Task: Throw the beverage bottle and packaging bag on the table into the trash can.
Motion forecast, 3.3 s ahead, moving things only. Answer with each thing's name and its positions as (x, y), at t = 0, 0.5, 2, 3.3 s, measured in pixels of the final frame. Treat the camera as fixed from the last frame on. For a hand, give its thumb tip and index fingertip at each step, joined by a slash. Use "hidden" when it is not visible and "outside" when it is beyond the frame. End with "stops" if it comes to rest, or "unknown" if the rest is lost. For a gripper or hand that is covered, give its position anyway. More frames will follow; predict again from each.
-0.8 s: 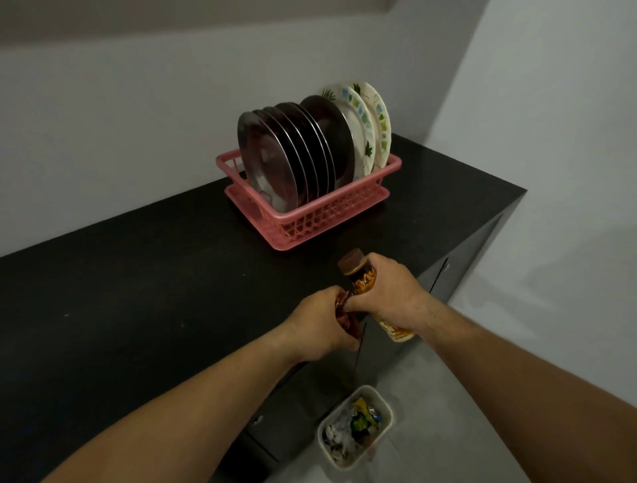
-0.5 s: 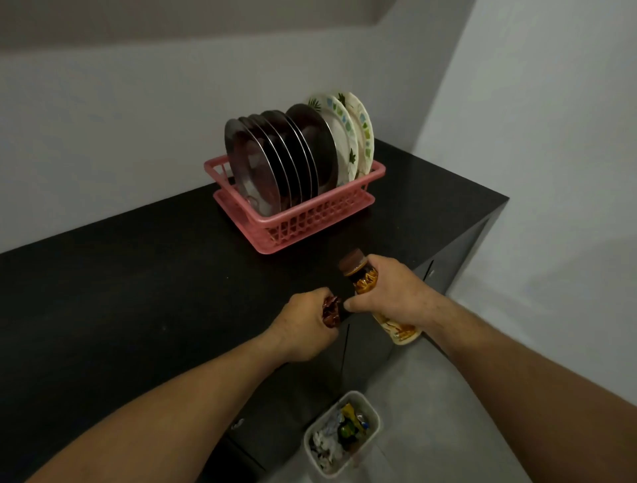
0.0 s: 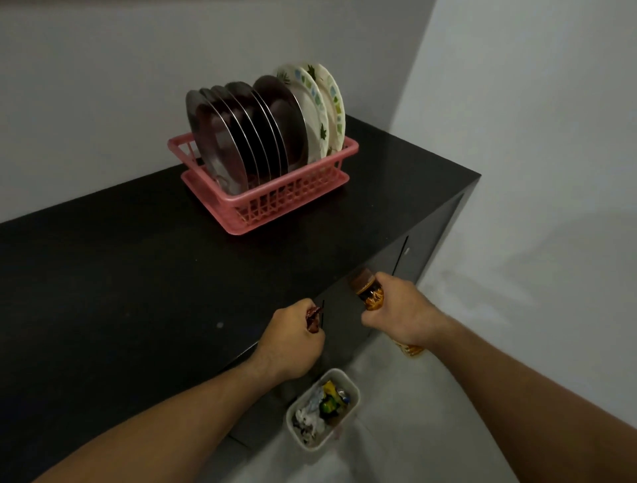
brown-capped beverage bottle: (386, 312) (385, 365) (346, 394) (324, 415)
dark red packaging bag: (315, 319) (322, 385) hidden hidden
left hand: (322, 331)/(325, 325) (335, 384)/(320, 392) (326, 420)/(321, 407) (320, 401)/(318, 401)
right hand: (359, 316)/(364, 297) (358, 368)/(365, 341) (347, 400)/(344, 386) (325, 426)/(324, 408)

